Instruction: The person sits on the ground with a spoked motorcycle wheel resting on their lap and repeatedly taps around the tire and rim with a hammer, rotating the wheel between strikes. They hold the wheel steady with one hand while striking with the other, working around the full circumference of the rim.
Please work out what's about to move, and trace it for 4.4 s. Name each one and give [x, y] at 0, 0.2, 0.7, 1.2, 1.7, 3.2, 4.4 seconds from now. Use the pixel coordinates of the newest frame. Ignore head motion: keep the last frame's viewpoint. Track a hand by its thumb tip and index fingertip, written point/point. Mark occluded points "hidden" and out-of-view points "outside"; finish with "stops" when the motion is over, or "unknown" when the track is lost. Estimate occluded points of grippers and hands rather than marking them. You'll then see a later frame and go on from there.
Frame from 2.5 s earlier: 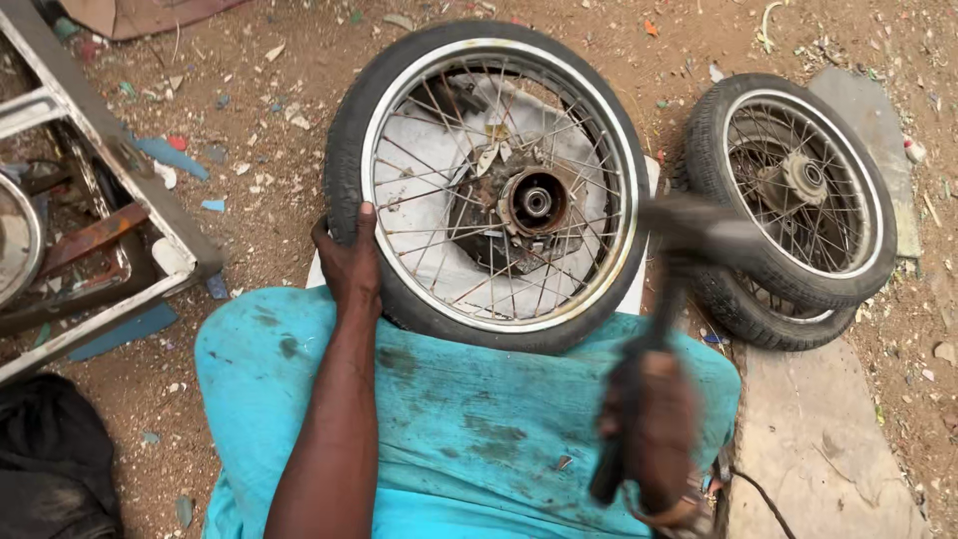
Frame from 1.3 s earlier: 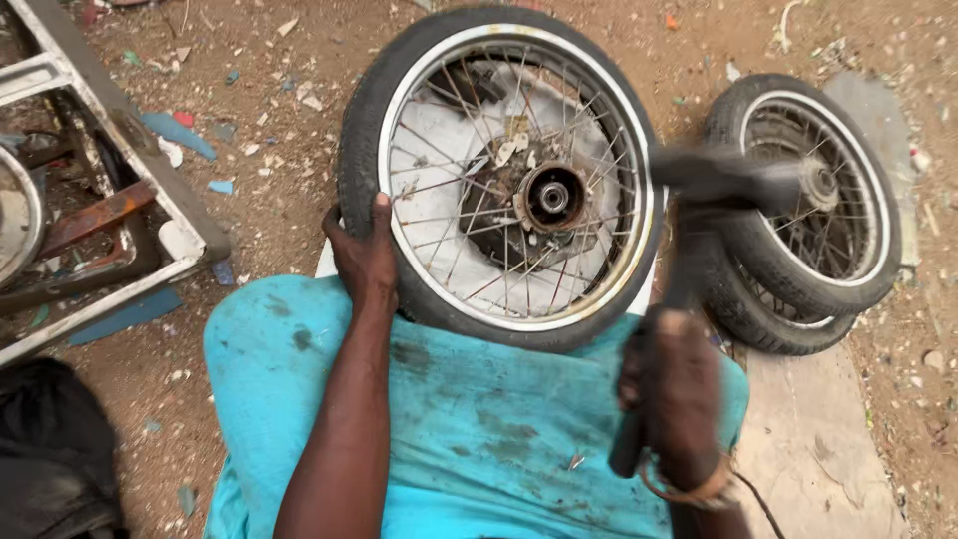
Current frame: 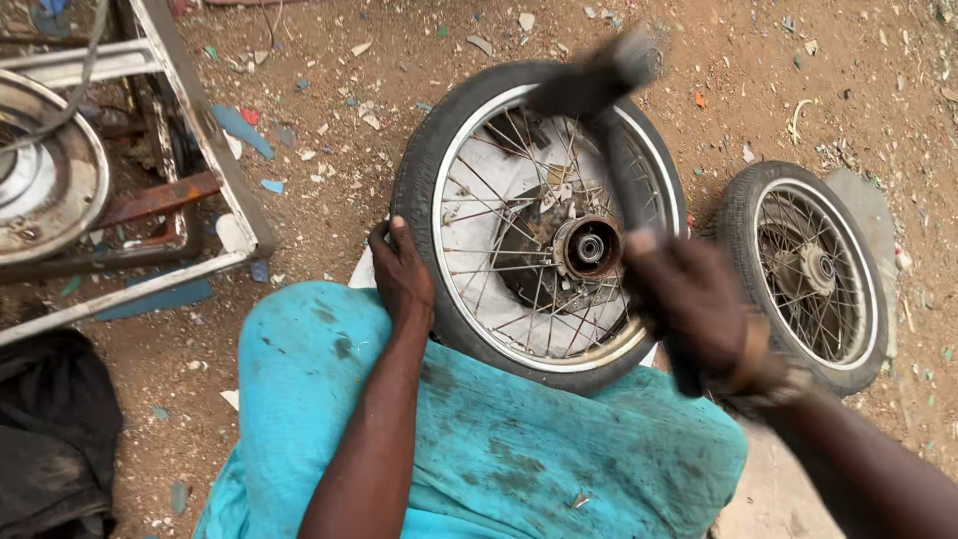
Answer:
spoked motorcycle wheel with rusty hub: [539, 228] [538, 226] [539, 226] [540, 222] [526, 222] [520, 234] [542, 244]
metal hammer with dark handle: [626, 180] [890, 184] [740, 175] [587, 314] [574, 400] [572, 406] [627, 408]
left hand: [396, 220]/[391, 225] [397, 221]/[392, 226] [397, 216]/[393, 220] [395, 218]/[389, 222] [390, 208]/[363, 209] [562, 284]/[577, 223] [430, 214]/[354, 196]
right hand: [643, 246]/[637, 277] [785, 241]/[759, 231] [741, 271]/[726, 287] [603, 345]/[618, 361] [554, 428]/[556, 438] [565, 419]/[546, 435] [622, 434]/[591, 439]

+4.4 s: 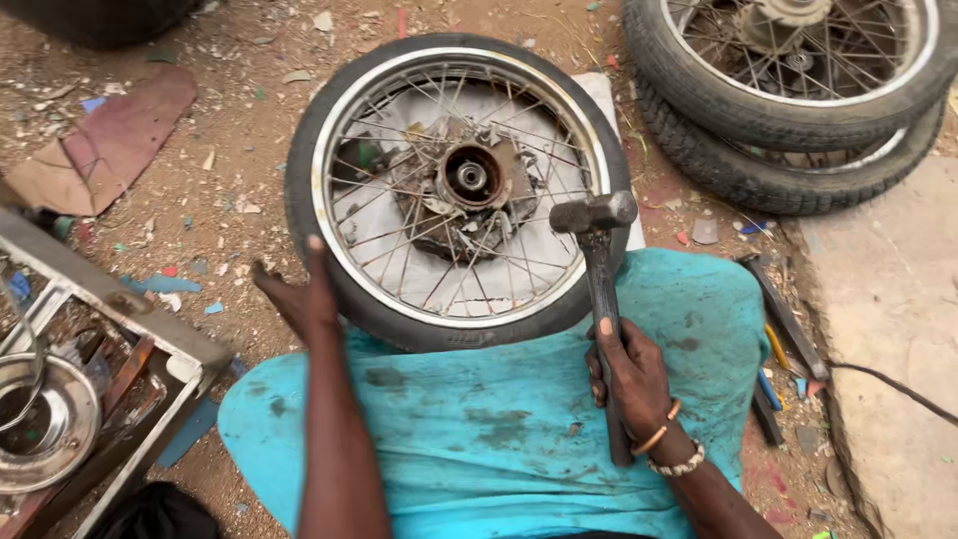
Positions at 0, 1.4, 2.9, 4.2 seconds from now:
metal hammer with dark handle: [602, 292] [845, 234] [563, 266] [637, 262]
left hand: [327, 241]/[278, 264] [319, 254]/[292, 249] [322, 252]/[294, 248] [461, 136]/[440, 107]
right hand: [603, 321]/[587, 340] [843, 215]/[776, 211] [574, 281]/[570, 302] [645, 295]/[631, 311]

